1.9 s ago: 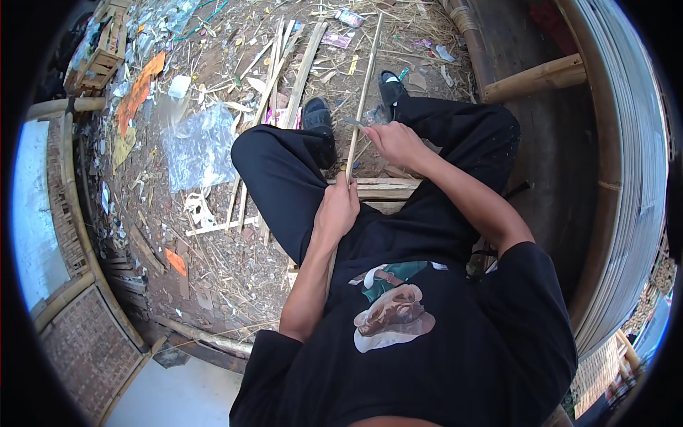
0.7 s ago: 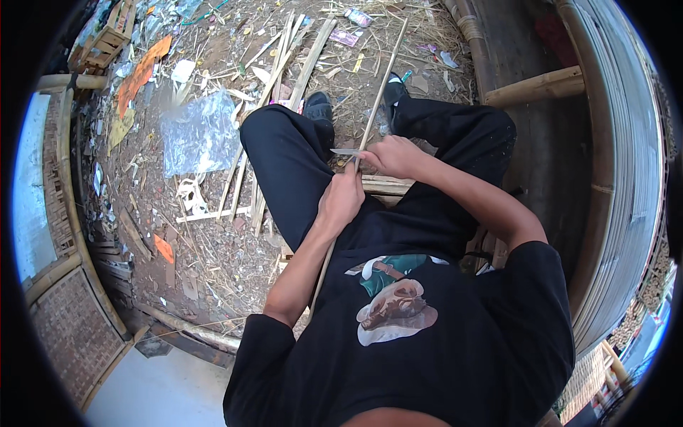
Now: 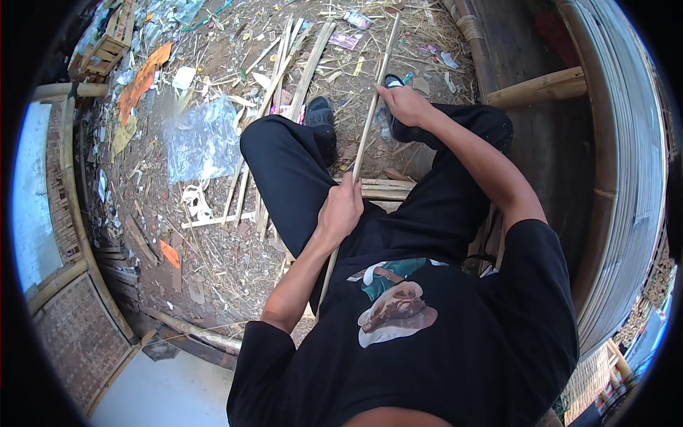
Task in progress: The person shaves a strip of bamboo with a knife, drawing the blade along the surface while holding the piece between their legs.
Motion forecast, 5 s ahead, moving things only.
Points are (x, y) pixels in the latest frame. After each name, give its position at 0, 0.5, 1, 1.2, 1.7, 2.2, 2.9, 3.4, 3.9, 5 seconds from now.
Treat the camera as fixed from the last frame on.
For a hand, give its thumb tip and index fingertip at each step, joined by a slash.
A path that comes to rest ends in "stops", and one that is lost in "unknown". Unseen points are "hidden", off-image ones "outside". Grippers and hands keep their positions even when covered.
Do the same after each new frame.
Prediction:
long bamboo strip: (356, 169) (340, 163) (349, 161) (351, 149) (352, 153) (356, 143) (352, 147) (353, 152) (358, 151) (349, 150)
small knife with pink handle: (379, 88) (348, 98) (380, 81) (372, 90) (354, 136) (370, 100) (360, 127) (352, 133) (355, 133) (360, 87)
left hand: (359, 180)/(354, 181) (348, 174)/(343, 177) (358, 173)/(357, 184) (359, 136)/(362, 147) (350, 132)/(356, 154) (353, 136)/(357, 158) (352, 138)/(355, 162) (352, 138)/(359, 146) (357, 145)/(358, 166) (347, 151)/(351, 175)
right hand: (377, 89)/(382, 100) (355, 101)/(366, 108) (363, 83)/(370, 99) (360, 93)/(370, 109) (365, 139)/(378, 140) (376, 103)/(389, 113) (365, 129)/(383, 133) (357, 136)/(370, 140) (362, 135)/(376, 139) (367, 88)/(378, 97)

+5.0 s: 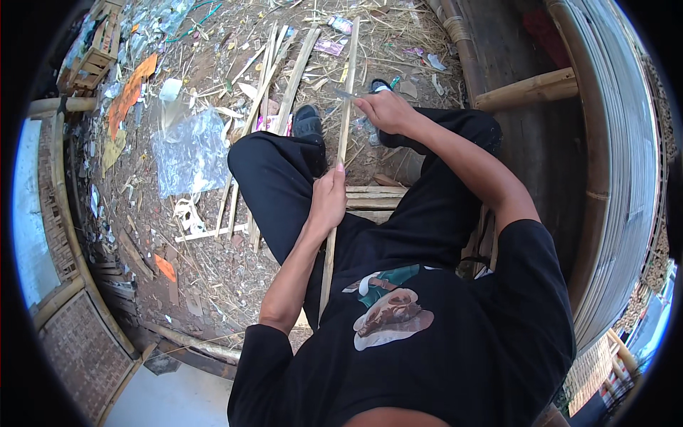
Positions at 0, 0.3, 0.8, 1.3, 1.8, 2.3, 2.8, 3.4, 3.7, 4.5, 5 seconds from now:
long bamboo strip: (340, 160) (334, 151) (337, 157) (347, 161) (349, 168) (341, 161) (345, 171) (346, 184) (342, 189) (343, 174) (343, 168)
small knife with pink handle: (350, 96) (354, 52) (361, 70) (403, 20) (386, 65) (365, 98) (360, 121) (366, 115) (358, 120) (403, 66) (357, 110)
left hand: (338, 162)/(342, 185) (330, 148)/(336, 174) (331, 157)/(339, 181) (343, 171)/(347, 196) (351, 173)/(353, 192) (349, 134)/(359, 146) (360, 136)/(360, 151) (372, 168)/(361, 168) (363, 180)/(353, 172) (349, 150)/(362, 160) (357, 132)/(361, 139)
right hand: (356, 97)/(368, 106) (363, 48)/(377, 54) (372, 68)/(384, 76) (403, 19)/(414, 31) (381, 68)/(382, 81) (365, 107)/(374, 130) (367, 129)/(376, 130) (373, 124)/(379, 124) (369, 130)/(373, 127) (406, 63)/(410, 70) (363, 117)/(369, 115)

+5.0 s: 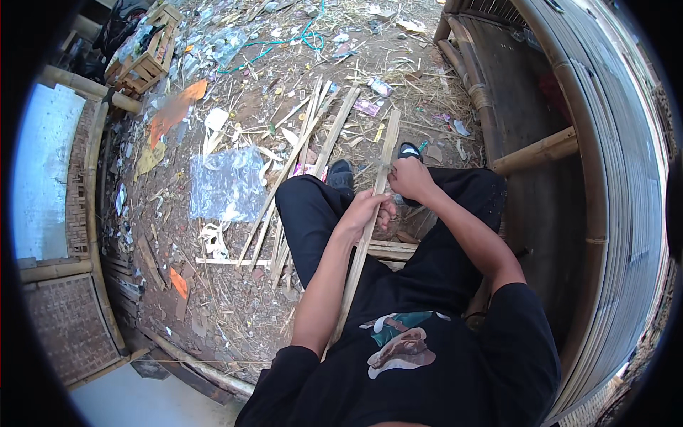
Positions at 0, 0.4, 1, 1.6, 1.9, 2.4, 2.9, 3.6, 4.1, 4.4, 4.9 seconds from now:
long bamboo strip: (371, 219) (365, 223) (368, 237) (374, 238) (375, 242) (374, 253) (375, 247) (371, 244) (371, 242) (364, 244) (366, 248)
small knife with pink handle: (387, 168) (379, 169) (388, 161) (402, 166) (393, 187) (397, 172) (419, 156) (391, 180) (383, 191) (375, 191) (399, 146)
left hand: (387, 187)/(390, 195) (388, 177)/(385, 185) (383, 204)/(378, 208) (394, 199)/(391, 204) (396, 200)/(395, 199) (396, 214)/(388, 210) (394, 204)/(391, 207) (394, 197)/(397, 188) (382, 201)/(381, 203) (375, 201)/(372, 204) (377, 202)/(373, 208)
right hand: (392, 174)/(398, 173) (387, 180)/(395, 175) (399, 173)/(401, 171) (411, 169)/(413, 169) (400, 191)/(405, 188) (407, 185)/(409, 181) (421, 156)/(424, 156) (399, 187)/(406, 185) (393, 196)/(398, 195) (385, 198)/(391, 196) (403, 151)/(407, 150)

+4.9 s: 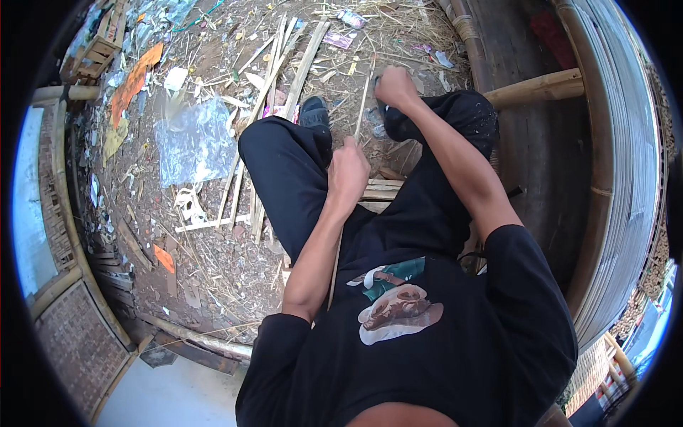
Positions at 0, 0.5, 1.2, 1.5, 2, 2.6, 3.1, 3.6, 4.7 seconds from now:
small knife with pink handle: (376, 79) (361, 117) (384, 81) (388, 86) (371, 110) (365, 127) (381, 84) (373, 112) (362, 98)
left hand: (355, 140)/(350, 146) (359, 134)/(355, 140) (367, 147)/(361, 153) (356, 132)/(350, 141) (363, 129)/(360, 137) (360, 126)/(356, 130) (364, 136)/(356, 145) (364, 132)/(358, 138) (356, 143)/(349, 149)
right hand: (380, 83)/(384, 82) (367, 126)/(374, 126) (389, 88)/(394, 85) (390, 88)/(396, 87) (370, 115)/(382, 114) (374, 130)/(378, 130) (382, 101)/(386, 98) (381, 121)/(385, 121) (376, 110)/(378, 107)

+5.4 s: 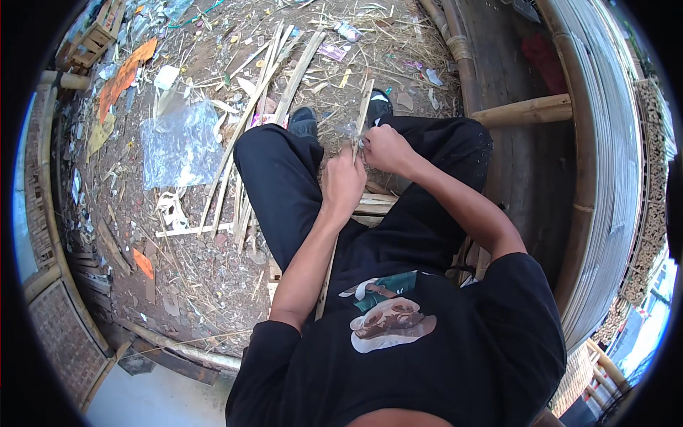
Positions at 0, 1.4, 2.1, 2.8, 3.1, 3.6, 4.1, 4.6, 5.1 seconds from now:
long bamboo strip: (345, 195) (343, 187) (397, 181) (337, 191) (336, 196) (338, 204) stops
small knife with pink handle: (360, 140) (370, 103) (395, 79) (354, 115) (346, 130) (351, 138) (350, 130) (357, 129) (353, 139)
left hand: (359, 149)/(352, 145) (356, 147)/(349, 131) (389, 172)/(392, 136) (350, 132)/(355, 151) (345, 134)/(357, 151) (348, 140)/(355, 157) (350, 144)/(355, 163) stops
right hand: (367, 145)/(372, 144) (377, 114)/(382, 116) (393, 77)/(398, 77) (367, 120)/(375, 127) (361, 135)/(371, 137) (360, 139)/(370, 138) (359, 128)/(370, 134) stops

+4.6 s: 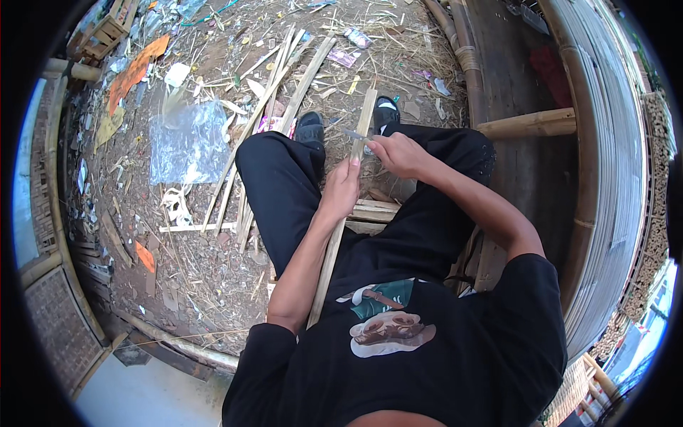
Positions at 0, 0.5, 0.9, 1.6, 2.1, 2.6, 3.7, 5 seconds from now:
small knife with pink handle: (361, 137) (356, 146) (368, 115) (371, 100) (358, 122) (364, 120) (364, 123) (353, 125)
right hand: (370, 131)/(379, 140) (368, 136)/(377, 144) (369, 125)/(377, 136) (374, 113)/(386, 124) (368, 128)/(376, 135) (370, 135)/(379, 144) (370, 129)/(377, 137) (368, 121)/(376, 132)

